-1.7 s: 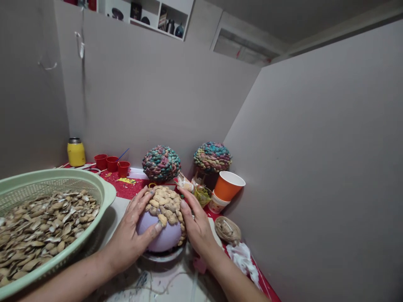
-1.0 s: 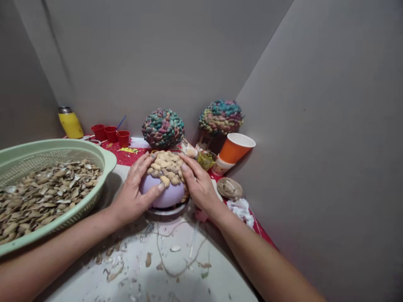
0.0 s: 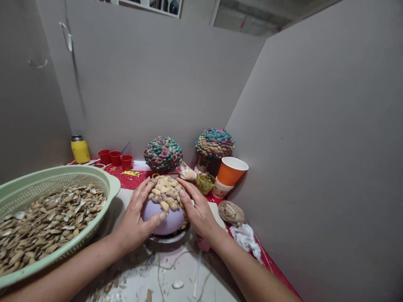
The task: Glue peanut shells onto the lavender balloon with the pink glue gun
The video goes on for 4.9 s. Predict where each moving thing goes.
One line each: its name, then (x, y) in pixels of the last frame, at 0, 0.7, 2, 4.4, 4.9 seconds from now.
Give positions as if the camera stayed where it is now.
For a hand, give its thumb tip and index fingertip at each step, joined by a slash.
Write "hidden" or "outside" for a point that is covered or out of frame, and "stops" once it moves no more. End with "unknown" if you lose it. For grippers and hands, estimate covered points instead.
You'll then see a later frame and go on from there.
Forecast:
pink glue gun: (203, 244) (211, 236) (208, 236) hidden (291, 273)
peanut shell: (178, 284) (179, 268) (150, 210) (156, 191) (182, 268)
left hand: (163, 210)/(157, 183) (176, 271)/(179, 278) (151, 215)/(156, 214) (158, 196)/(159, 200) (189, 279)/(181, 274)
right hand: (180, 190)/(175, 179) (208, 220)/(207, 215) (217, 247)/(212, 239) unknown

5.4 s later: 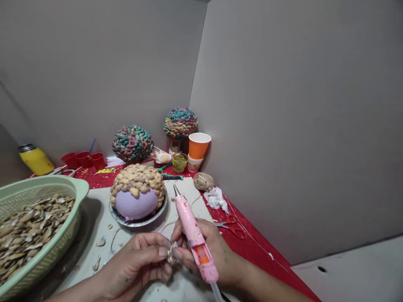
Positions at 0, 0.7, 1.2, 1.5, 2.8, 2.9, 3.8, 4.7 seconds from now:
pink glue gun: (195, 237) (193, 239) (192, 245) (203, 237) (196, 242) (196, 244) (193, 248) (192, 246)
peanut shell: (171, 252) (170, 261) (170, 268) (166, 261) (149, 218) (150, 219) (152, 222) (153, 224)
left hand: (172, 251)/(173, 253) (172, 260)/(176, 261) (168, 269)/(171, 263) (166, 262)/(166, 257) (149, 218)/(150, 217) (150, 221)/(150, 220) (153, 224)/(151, 221) (153, 225)/(152, 223)
right hand: (170, 255)/(177, 246) (168, 265)/(177, 254) (167, 272)/(174, 259) (178, 260)/(177, 251) (181, 247)/(190, 249) (179, 248)/(191, 251) (176, 252)/(191, 255) (176, 247)/(190, 254)

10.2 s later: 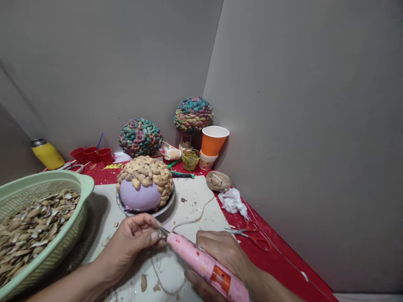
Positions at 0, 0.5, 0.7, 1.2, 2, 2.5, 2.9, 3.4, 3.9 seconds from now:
pink glue gun: (205, 266) (205, 264) (205, 264) (208, 262) (199, 218) (198, 229) stops
peanut shell: (161, 234) (160, 233) (160, 232) (156, 226) (83, 244) (122, 178) (127, 176) stops
left hand: (162, 235)/(159, 230) (160, 234)/(159, 231) (160, 234)/(159, 230) (157, 229)/(155, 226) (88, 262)/(91, 243) (117, 182)/(129, 184) (124, 180)/(132, 182) (127, 179)/(135, 182) (129, 179)/(136, 184)
right hand: (186, 263)/(202, 271) (186, 263)/(204, 271) (186, 262)/(204, 270) (190, 258)/(204, 268) (210, 224)/(209, 216) (152, 170)/(145, 162) (150, 171)/(142, 163) (150, 173)/(142, 163) (146, 174)/(141, 164)

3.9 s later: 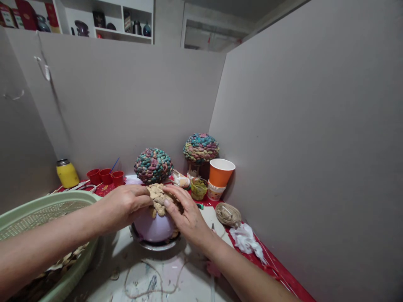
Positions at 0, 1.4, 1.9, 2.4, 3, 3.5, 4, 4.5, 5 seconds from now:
left hand: (153, 205)/(156, 209) (146, 203)/(154, 187) (145, 204)/(154, 188) (146, 205)/(155, 189) (144, 199)/(152, 187) (146, 203)/(150, 178) (144, 200)/(148, 180) (145, 194)/(149, 181) (121, 165)/(128, 172)
right hand: (166, 200)/(161, 191) (158, 203)/(158, 194) (157, 204)/(158, 195) (157, 204)/(159, 195) (155, 204)/(158, 195) (156, 205)/(159, 195) (156, 205)/(159, 194) (159, 204)/(159, 193) (183, 207)/(183, 196)

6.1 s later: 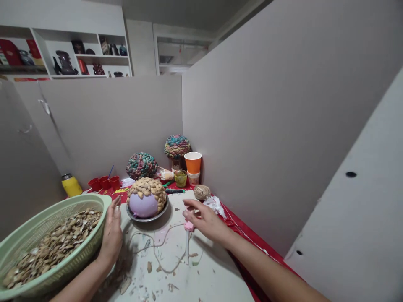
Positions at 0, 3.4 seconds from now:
left hand: (118, 207)/(121, 198) (139, 273)/(141, 248)
right hand: (186, 211)/(181, 203) (200, 229)/(198, 216)

